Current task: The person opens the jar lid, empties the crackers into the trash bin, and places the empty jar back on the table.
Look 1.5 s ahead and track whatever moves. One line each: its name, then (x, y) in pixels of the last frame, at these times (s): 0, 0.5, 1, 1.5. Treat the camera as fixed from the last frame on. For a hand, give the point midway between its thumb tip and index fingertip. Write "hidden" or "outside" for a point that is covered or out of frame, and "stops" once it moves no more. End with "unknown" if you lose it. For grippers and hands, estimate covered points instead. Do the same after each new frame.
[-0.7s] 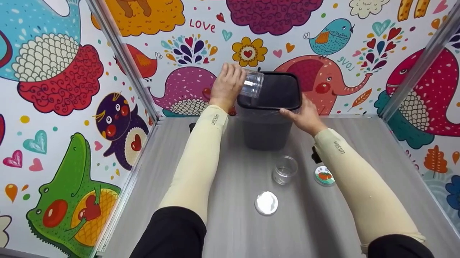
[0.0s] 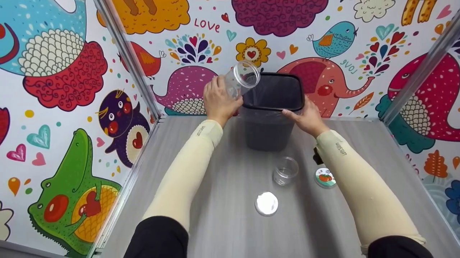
clear plastic jar: (239, 79) (224, 127) (224, 159) (230, 166)
left hand: (233, 91) (224, 136) (224, 170) (229, 177)

